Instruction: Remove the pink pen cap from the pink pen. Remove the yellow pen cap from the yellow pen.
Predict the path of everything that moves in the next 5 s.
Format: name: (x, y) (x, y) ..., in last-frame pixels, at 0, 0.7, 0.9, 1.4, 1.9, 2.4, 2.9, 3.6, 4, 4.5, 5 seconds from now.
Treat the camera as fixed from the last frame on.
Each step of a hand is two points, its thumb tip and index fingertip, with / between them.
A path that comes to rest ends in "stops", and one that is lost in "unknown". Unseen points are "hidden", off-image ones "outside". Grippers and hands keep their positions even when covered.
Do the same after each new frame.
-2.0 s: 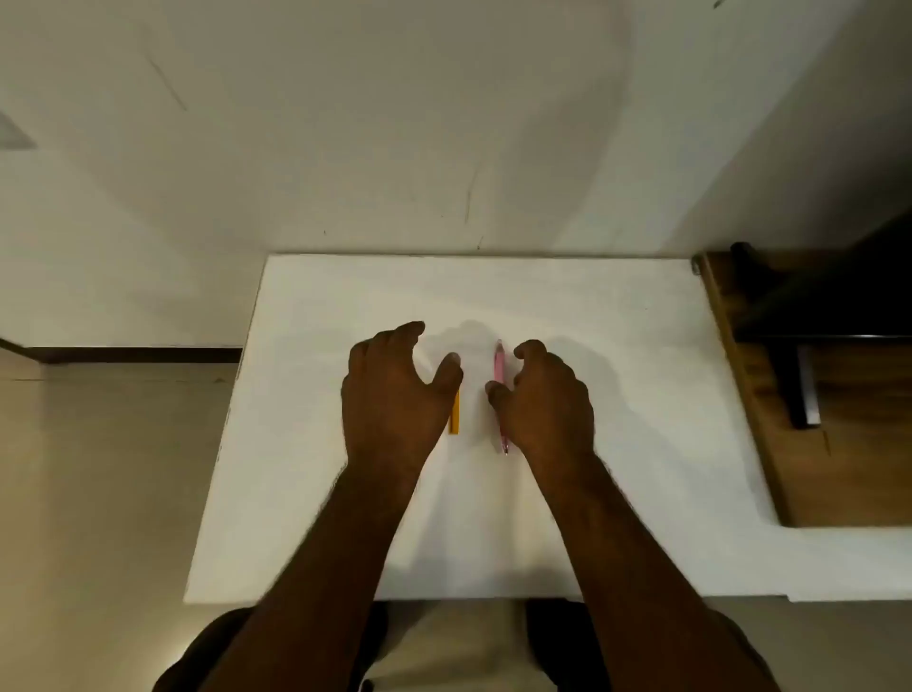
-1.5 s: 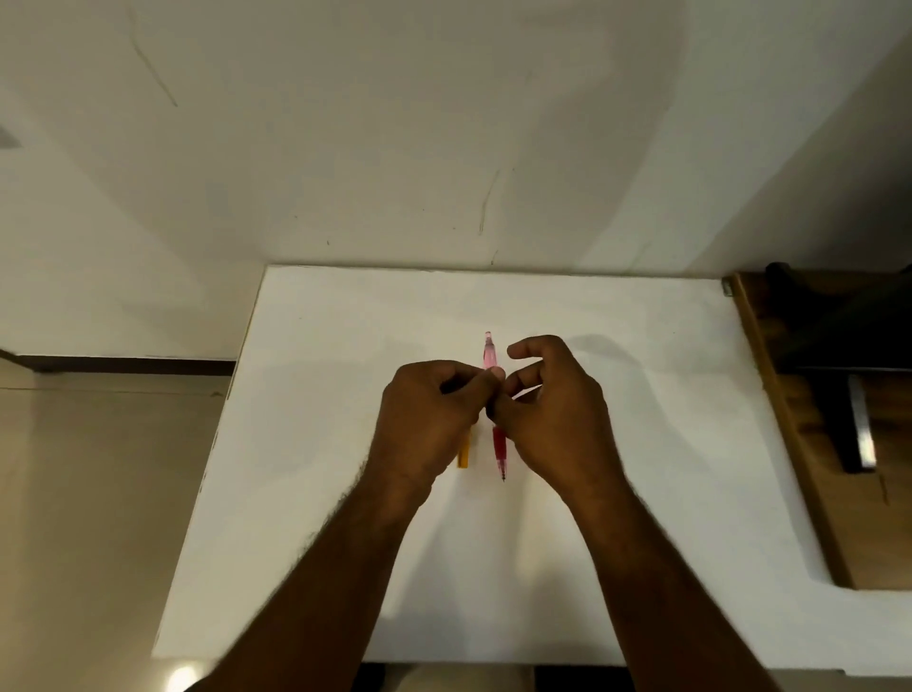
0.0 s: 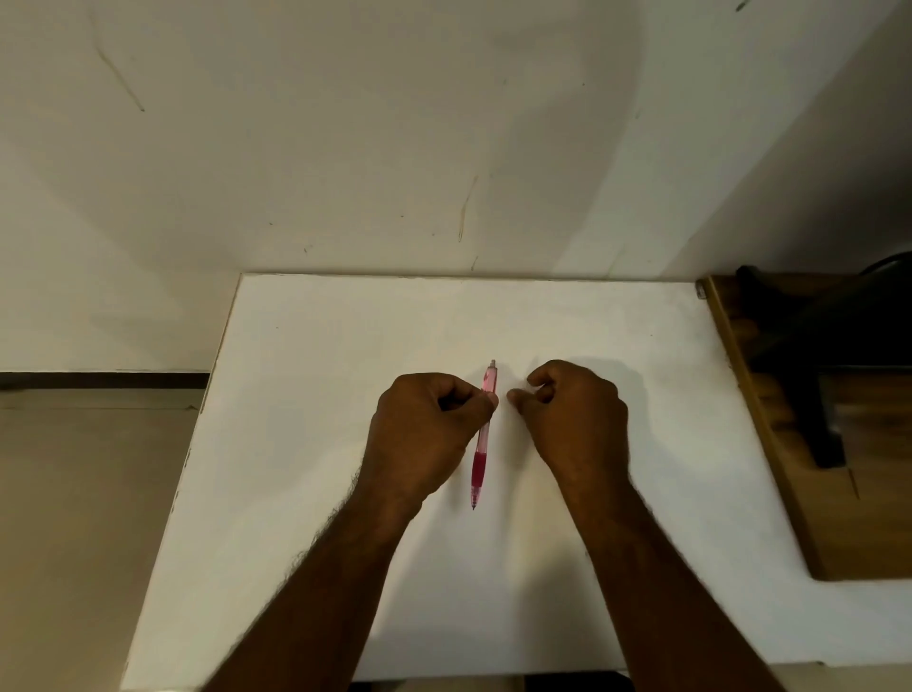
pink mechanical pencil: (483, 434) (489, 444) (488, 444) (490, 441) (499, 442) (496, 451) stops
yellow lead refill tube: (448, 456) (448, 456) (448, 456) (448, 456) (448, 456) (448, 411) (449, 404) (420, 385) (428, 389) (437, 390) (448, 386)
small orange tube cap: hidden hidden hidden hidden hidden (461, 399) (487, 377) (439, 442) stops
left hand: (491, 388)/(488, 413) (501, 396)/(496, 417) (497, 401)/(493, 423) (492, 395)/(490, 419) (462, 389)/(432, 399) (450, 422)/(435, 421) (454, 421)/(436, 413) (428, 398)/(416, 386) (446, 399)/(444, 386) (441, 403)/(448, 390) (453, 395)/(457, 380)
right hand: (515, 380)/(533, 377) (518, 356)/(511, 363) (542, 359)/(543, 375) (534, 377)/(541, 399) (483, 445)/(502, 449) (494, 394)/(509, 407) (491, 371)/(496, 368) (454, 388)/(446, 391) (469, 388)/(460, 368) (474, 382)/(472, 366) (492, 362)/(506, 344)

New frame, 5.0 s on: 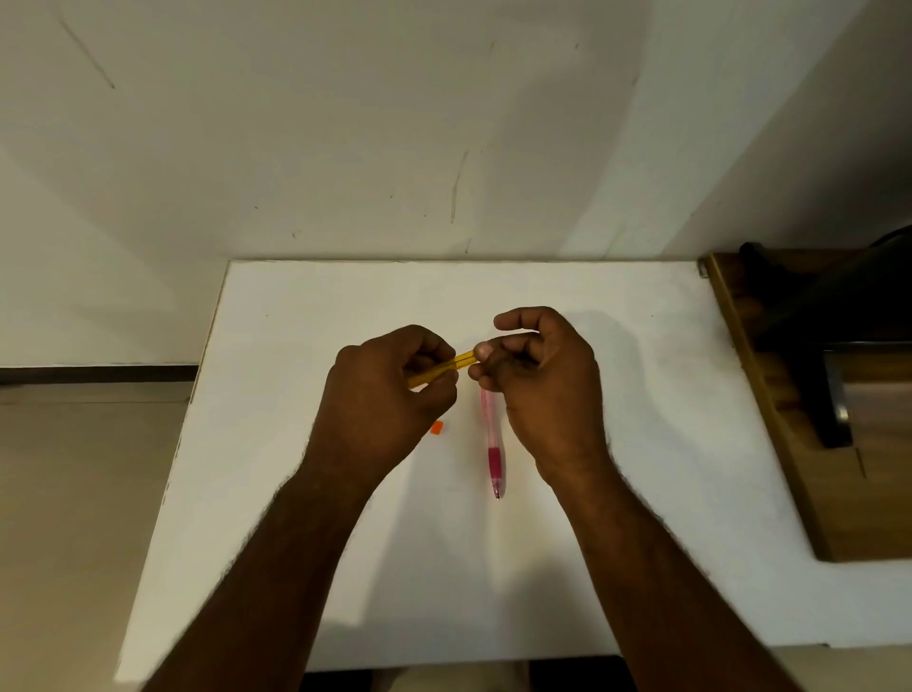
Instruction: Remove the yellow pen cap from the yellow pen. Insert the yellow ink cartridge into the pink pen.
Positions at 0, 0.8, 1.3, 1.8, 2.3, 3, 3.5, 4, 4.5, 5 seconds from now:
pink mechanical pencil: (492, 434) (492, 434) (492, 434) (492, 434) (492, 431) (472, 358) stops
yellow lead refill tube: (440, 370) (440, 397) hidden hidden hidden hidden hidden hidden hidden hidden
thin pencil lead: hidden (487, 349) (482, 354) (514, 337) (546, 321) (533, 300) (522, 310) hidden hidden hidden
tiny grey pencil eraser: hidden hidden hidden hidden hidden (540, 383) (540, 383) (540, 383) (535, 363) (529, 341)
left hand: (445, 379)/(450, 364) (431, 396)/(428, 387) (469, 366)/(462, 360) (481, 358)/(475, 352) (515, 427)/(473, 431) (468, 371)/(465, 357) stops
right hand: (485, 344)/(499, 325) (525, 327)/(540, 305) (514, 333)/(531, 310) (494, 344)/(487, 347) (551, 316)/(547, 328) (558, 287)/(543, 300) (546, 294)/(536, 308) (533, 309)/(521, 311) (544, 374)/(539, 362) (536, 324)/(536, 312)

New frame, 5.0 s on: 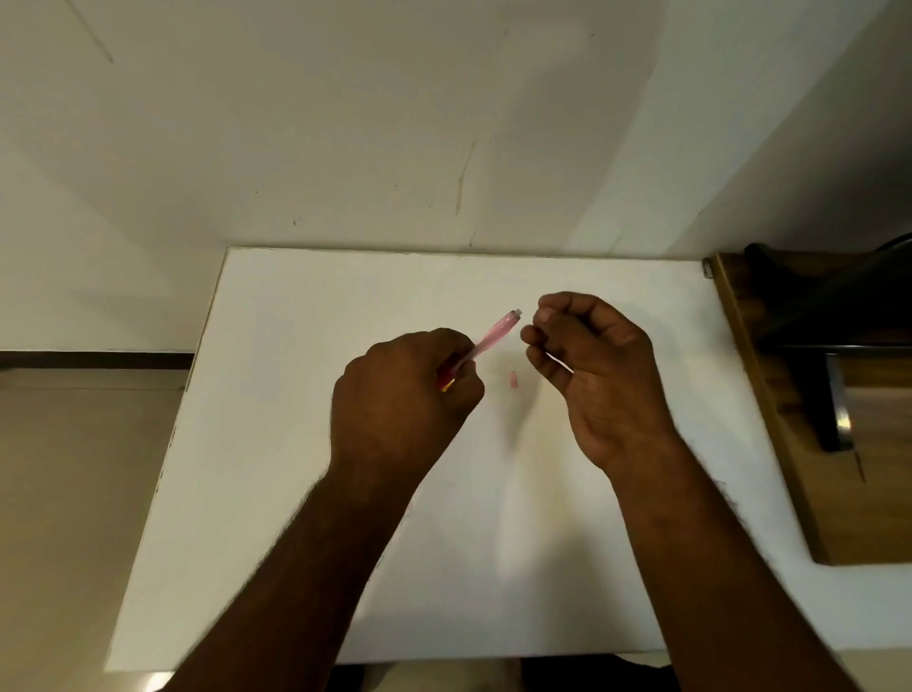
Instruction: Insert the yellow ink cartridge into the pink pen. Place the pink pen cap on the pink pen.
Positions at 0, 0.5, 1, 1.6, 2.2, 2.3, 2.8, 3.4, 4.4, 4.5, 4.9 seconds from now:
pink mechanical pencil: (472, 354) (483, 357) (480, 357) (479, 364) (479, 365) (479, 365) (476, 357) (476, 358) (478, 365) (486, 358) (513, 398)
small pink pencil cap: (514, 380) (514, 380) (514, 380) (514, 380) (514, 380) (514, 380) (514, 380) hidden (521, 321) (515, 302) (515, 329)
tiny grey pencil eraser: (535, 337) (530, 312) (525, 317) (529, 335) (530, 336) (528, 336) (522, 318) (522, 319) hidden hidden hidden
left hand: (466, 364)/(468, 357) (475, 368)/(479, 358) (471, 367)/(473, 361) (466, 375)/(466, 371) (466, 375)/(467, 374) (468, 375)/(467, 375) (464, 367)/(466, 365) (463, 369)/(464, 369) (471, 374)/(471, 378) (482, 369)/(482, 374) (433, 338)/(439, 347)
right hand: (540, 320)/(541, 308) (535, 320)/(534, 302) (530, 324)/(531, 308) (558, 328)/(536, 326) (557, 325)/(532, 325) (560, 324)/(535, 324) (549, 329)/(538, 309) (541, 337)/(531, 320) (528, 331)/(523, 306) (513, 337)/(515, 291) (498, 365)/(516, 346)

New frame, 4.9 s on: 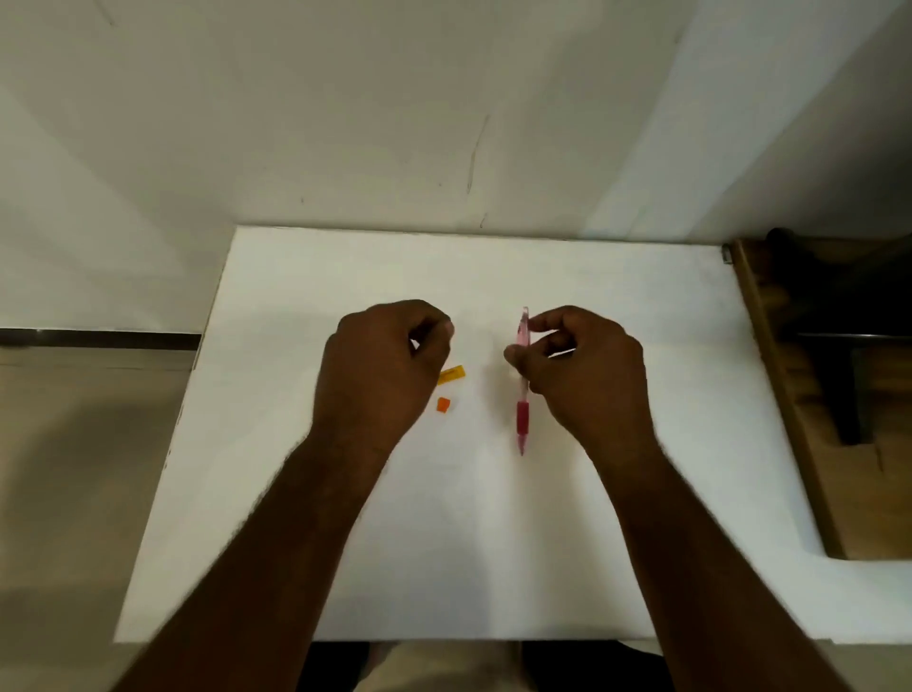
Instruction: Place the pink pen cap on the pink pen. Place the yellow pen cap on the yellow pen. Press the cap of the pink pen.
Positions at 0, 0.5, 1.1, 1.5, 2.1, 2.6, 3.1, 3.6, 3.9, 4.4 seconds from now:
pink mechanical pencil: (523, 381) (526, 404) (526, 404) (526, 404) (526, 404) (526, 404) (522, 399) (564, 298) (583, 308) (582, 310)
small pink pencil cap: (526, 311) hidden hidden hidden hidden hidden (515, 335) (607, 230) (630, 248) (636, 255)
yellow lead refill tube: (449, 375) (449, 375) (449, 374) (452, 368) (472, 343) (470, 354) (450, 384) (446, 405) stops
small orange tube cap: (443, 404) (443, 404) (475, 370) (498, 346) (507, 327) (495, 338) (449, 356) hidden hidden hidden
left hand: (442, 318)/(449, 327) (415, 344)/(416, 343) (437, 368)/(423, 351) (439, 379)/(438, 373) (473, 350)/(471, 341) (472, 361)/(468, 353) (456, 377)/(437, 381) (453, 334)/(426, 362) (456, 321)/(435, 333) (464, 324)/(446, 318)
right hand: (508, 347)/(527, 329) (476, 362)/(490, 348) (468, 381)/(475, 380) (502, 349)/(507, 338) (512, 331)/(516, 318) (510, 342)/(502, 327) (501, 370)/(522, 339) (570, 288)/(548, 268) (627, 250)/(573, 304) (629, 255)/(583, 313)

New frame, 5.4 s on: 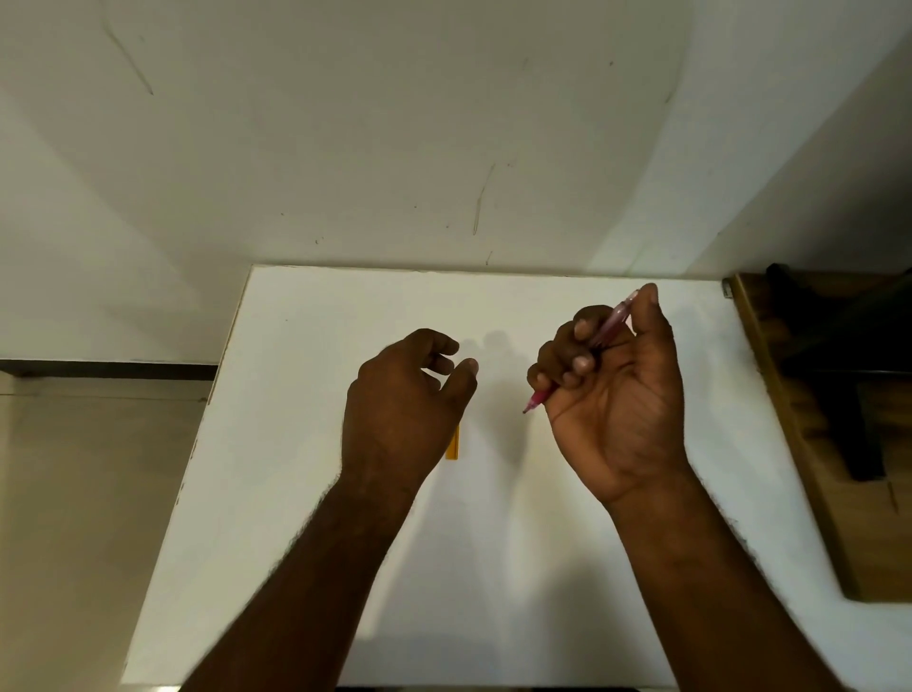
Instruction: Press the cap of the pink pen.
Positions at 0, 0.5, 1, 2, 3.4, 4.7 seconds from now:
small pink pencil cap: (636, 294) (639, 300) (638, 303) (661, 301) (660, 313) (662, 305)
left hand: (473, 356)/(458, 348) (469, 358)/(456, 351) (471, 360)/(462, 353) (469, 360)/(461, 352) (462, 360)/(454, 353) (451, 342)/(454, 340)
right hand: (630, 293)/(577, 338) (635, 296)/(587, 338) (636, 295)/(584, 340) (662, 295)/(601, 358) (658, 302)/(615, 362) (657, 297)/(607, 350)

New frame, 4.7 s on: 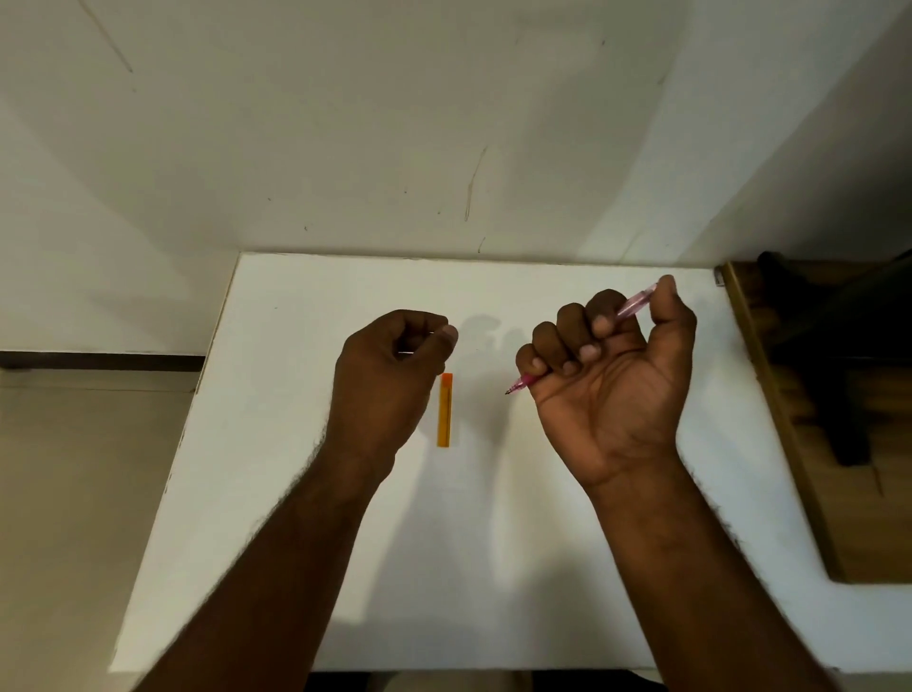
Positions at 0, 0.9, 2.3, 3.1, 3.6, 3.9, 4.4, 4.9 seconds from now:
pink mechanical pencil: (584, 338) (572, 338) (580, 339) (582, 343) (582, 346) (582, 346) (586, 338) (504, 383)
small pink pencil cap: (651, 290) (639, 293) (653, 296) (658, 303) (657, 308) (656, 307) (658, 295) (516, 315)
left hand: (443, 329)/(447, 327) (435, 317)/(437, 306) (432, 318)/(437, 307) (485, 382)/(467, 328) (495, 387)/(472, 329) (498, 384)/(476, 328) (474, 377)/(465, 341) (448, 410)/(449, 382)
right hand: (647, 282)/(597, 335) (635, 283)/(588, 335) (647, 288)/(602, 337) (654, 292)/(609, 337) (652, 298)/(612, 341) (651, 299)/(611, 343) (661, 299)/(604, 319) (491, 361)/(504, 356)

